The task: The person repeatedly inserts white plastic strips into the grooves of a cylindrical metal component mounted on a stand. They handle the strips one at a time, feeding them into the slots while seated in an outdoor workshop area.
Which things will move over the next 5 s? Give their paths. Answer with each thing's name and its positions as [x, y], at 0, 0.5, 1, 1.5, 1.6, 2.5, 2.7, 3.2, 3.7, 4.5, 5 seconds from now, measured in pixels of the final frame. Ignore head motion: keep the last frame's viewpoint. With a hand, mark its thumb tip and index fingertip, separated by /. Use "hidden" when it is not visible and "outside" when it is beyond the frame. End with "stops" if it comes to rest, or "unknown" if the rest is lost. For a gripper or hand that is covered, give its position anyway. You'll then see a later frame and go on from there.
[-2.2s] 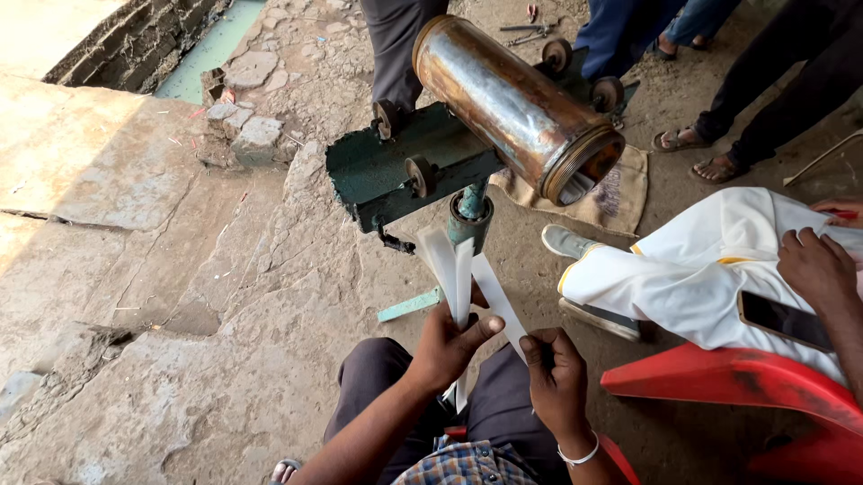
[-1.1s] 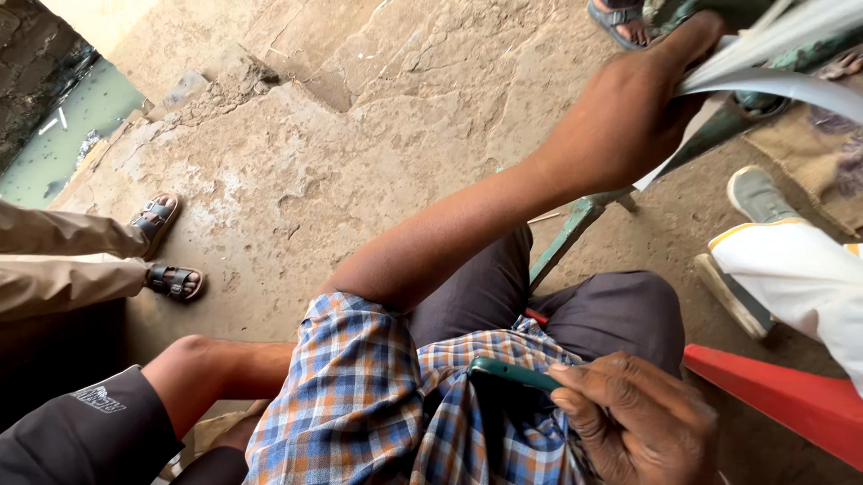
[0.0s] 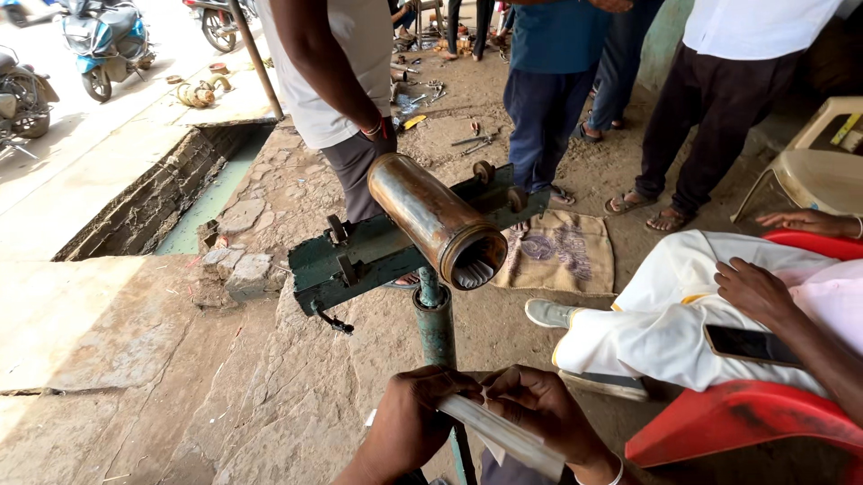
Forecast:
bundle of white plastic strips: [488, 426] [466, 379] [483, 384] [428, 319] [415, 311] [325, 350] [321, 317] [287, 306] [294, 304] [282, 301] [286, 294]
white plastic strip: hidden hidden hidden [467, 343] [461, 355] [500, 251] [502, 254] [506, 261] [510, 269] [494, 268] [504, 274]
left hand: [459, 413]/[477, 387] [447, 376]/[458, 354] [451, 368]/[459, 347] [443, 348]/[444, 335] [438, 350]/[440, 337] [335, 331]/[323, 308] [323, 321]/[317, 294] [317, 310]/[322, 296] [317, 311]/[316, 296] [308, 306]/[314, 291] [308, 300]/[310, 286]
right hand: [495, 405]/[490, 397] [495, 407]/[481, 382] [476, 389]/[469, 361] [477, 378]/[465, 360] [474, 383]/[469, 373] [556, 288]/[512, 257] [544, 293]/[498, 262] [514, 293]/[497, 273] [521, 294]/[523, 284] [509, 299]/[502, 277] [510, 305]/[511, 284]

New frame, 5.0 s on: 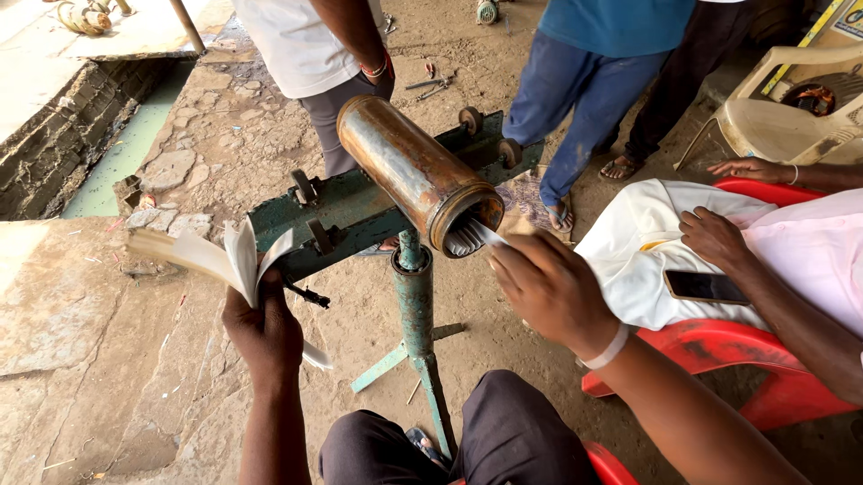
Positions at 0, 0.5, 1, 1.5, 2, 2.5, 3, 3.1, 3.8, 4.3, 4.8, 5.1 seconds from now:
bundle of white plastic strips: [241, 267] [242, 266] [242, 266] [239, 266] [237, 261] [233, 262] [232, 261] [224, 290] [426, 344] [405, 340] [467, 349] [439, 323]
white plastic strip: [489, 236] [493, 245] [489, 250] [478, 245] [474, 245] [475, 245] [468, 244] [470, 241] hidden hidden hidden hidden
white plastic strip: hidden hidden hidden hidden hidden hidden hidden hidden [451, 329] [478, 332] [509, 410] [475, 362]
left hand: [269, 272]/[269, 256] [270, 274]/[274, 259] [272, 274]/[273, 258] [268, 271]/[272, 258] [263, 269]/[262, 253] [259, 271]/[261, 256] [251, 270]/[252, 265] [253, 294]/[249, 289] [454, 367]/[468, 374] [446, 358]/[449, 343] [459, 358]/[469, 332] [443, 349]/[450, 330]
right hand: [497, 268]/[498, 246] [509, 282]/[511, 262] [497, 274]/[502, 260] [484, 271]/[484, 256] [485, 263]/[486, 251] [490, 257]/[503, 243] [480, 254]/[499, 241] [480, 254]/[498, 241] [450, 350]/[451, 355] [485, 336]/[477, 329] [490, 361]/[488, 334] [485, 355]/[473, 335]

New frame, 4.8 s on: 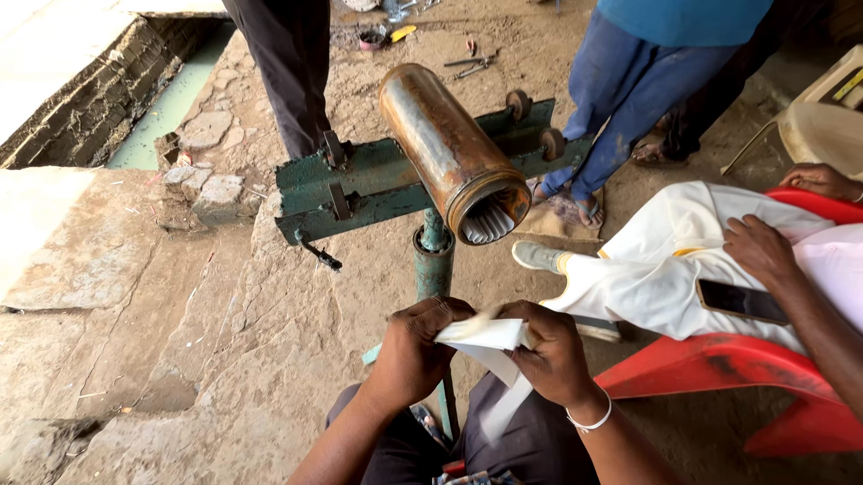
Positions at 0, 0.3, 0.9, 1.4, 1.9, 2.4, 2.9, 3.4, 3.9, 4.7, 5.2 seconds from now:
bundle of white plastic strips: [472, 333] [447, 303] [310, 241] [279, 215] [302, 213] [298, 214] [296, 214] [293, 213] [292, 213] [286, 217] [285, 212]
white plastic strip: [507, 399] [479, 347] [484, 248] [491, 235] [498, 221] [500, 223] [497, 224] [499, 228] [493, 224] [488, 228] [488, 217]
left hand: [462, 341]/[475, 316] [447, 330]/[457, 312] [347, 262]/[348, 251] [296, 241]/[285, 208] [296, 249]/[284, 205] [297, 246]/[279, 203] [300, 240]/[278, 202] [297, 238]/[278, 199] [296, 235]/[276, 202] [294, 233]/[276, 203] [294, 228]/[275, 200]
right hand: [493, 348]/[495, 320] [489, 341]/[479, 320] [521, 293]/[477, 252] [524, 257]/[501, 216] [507, 251]/[507, 224] [507, 259]/[512, 240] [505, 259]/[511, 237] [509, 260]/[511, 247] [505, 258]/[505, 243] [495, 252]/[497, 241] [501, 245]/[499, 230]

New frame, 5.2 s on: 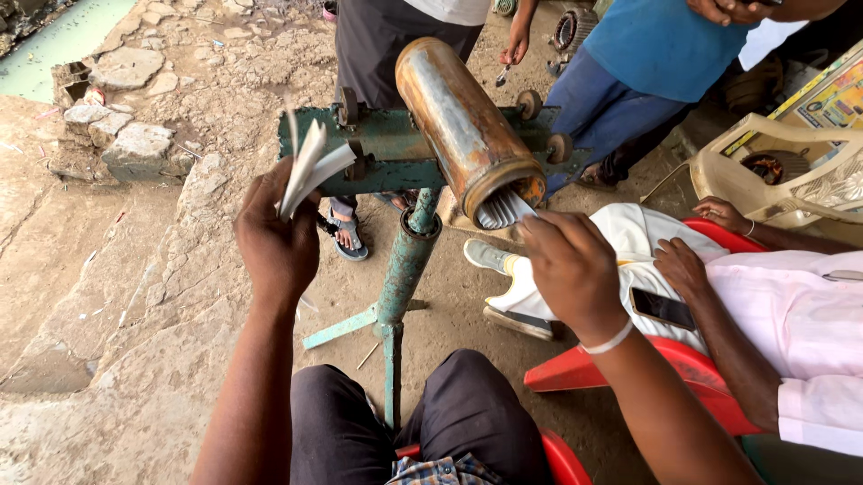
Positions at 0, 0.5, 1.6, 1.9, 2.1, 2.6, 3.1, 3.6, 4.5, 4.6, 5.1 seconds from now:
bundle of white plastic strips: [306, 171] [302, 171] [368, 304] [446, 334] [440, 335] [442, 341] [421, 315] [413, 317] [420, 306] stops
white plastic strip: hidden hidden hidden hidden [476, 330] [479, 334] [482, 341] [483, 331] [481, 392] stops
left hand: [313, 190]/[297, 156] [309, 191]/[295, 157] [380, 312]/[400, 321] [458, 354]/[472, 366] [460, 359]/[471, 368] [469, 363]/[475, 371] [445, 332]/[460, 330] [438, 326]/[449, 319] [446, 325]/[456, 320] [443, 323]/[456, 319] [443, 317]/[455, 316]
right hand: [528, 236]/[531, 221] [535, 228]/[553, 220] [655, 269]/[653, 270] [478, 352]/[475, 335] [471, 336]/[463, 337] [478, 332]/[473, 333] [482, 340]/[481, 333] [477, 345]/[489, 346] [476, 343]/[479, 338] stops

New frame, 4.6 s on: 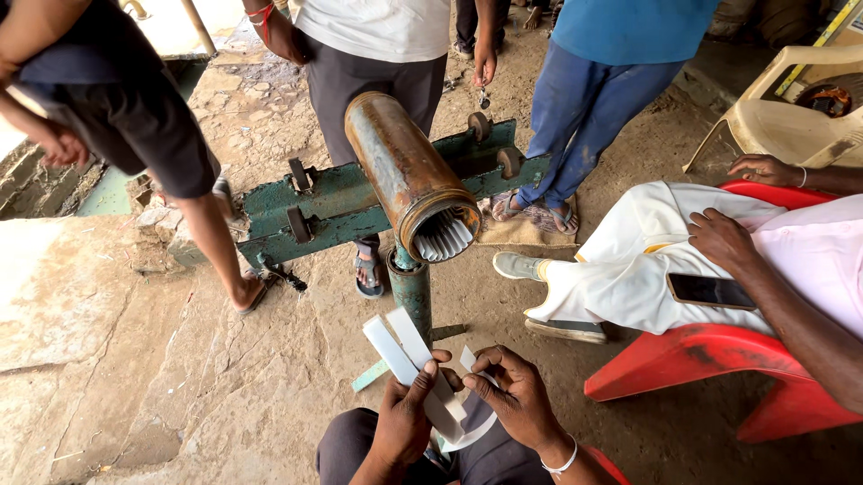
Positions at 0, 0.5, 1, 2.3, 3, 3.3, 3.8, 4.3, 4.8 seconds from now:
bundle of white plastic strips: [403, 350] [403, 348] [427, 348] [428, 382] [399, 353] [382, 341] [227, 296] [249, 266] [251, 270]
white plastic strip: [480, 428] [486, 427] [496, 344] [473, 408] [440, 382] [423, 365] [449, 244] hidden hidden
left hand: [430, 366]/[447, 358] [432, 358]/[448, 355] [458, 367]/[470, 358] [442, 410]/[444, 389] [439, 374]/[439, 367] [425, 369]/[429, 358] [298, 286]/[236, 263] [287, 266]/[264, 246] [291, 270]/[270, 253]
right hand: [469, 381]/[475, 373] [477, 382]/[480, 371] [487, 352]/[493, 345] [469, 407]/[471, 395] [465, 388]/[462, 371] [463, 398]/[428, 374] [500, 298]/[455, 258] [515, 264]/[481, 224] [513, 255]/[486, 219]

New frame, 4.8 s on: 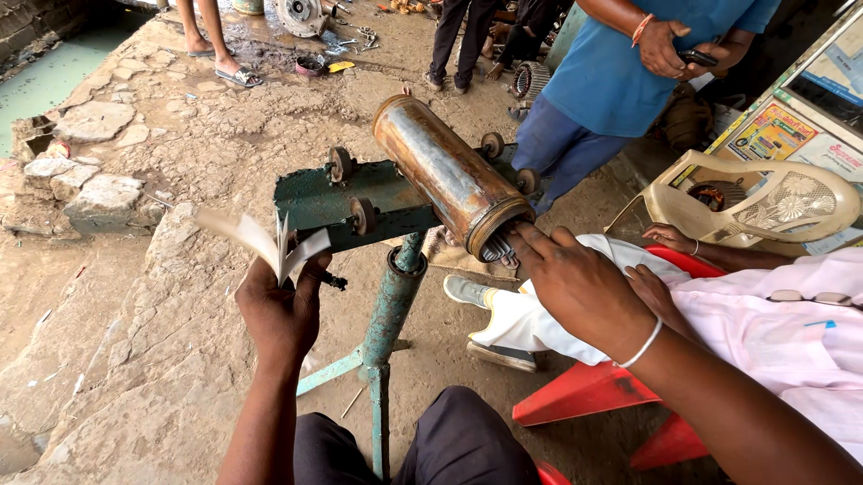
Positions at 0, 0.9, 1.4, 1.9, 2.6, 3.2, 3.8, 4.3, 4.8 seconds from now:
bundle of white plastic strips: [276, 252] [274, 252] [270, 250] [272, 252] [265, 248] [254, 250] [245, 240] stops
left hand: [320, 258]/[298, 237] [316, 262]/[292, 242] [315, 260]/[291, 241] [317, 259]/[292, 241] [313, 255]/[287, 238] [311, 259]/[279, 237] [304, 252]/[268, 236] [307, 252]/[264, 230] [299, 251]/[266, 233]
right hand: [543, 274]/[521, 239] [532, 281]/[514, 236] [533, 280]/[514, 237] [525, 269]/[511, 236] [531, 273]/[534, 255] [536, 291]/[534, 264] [523, 275]/[522, 248] [521, 282]/[518, 257] [517, 271]/[519, 251]

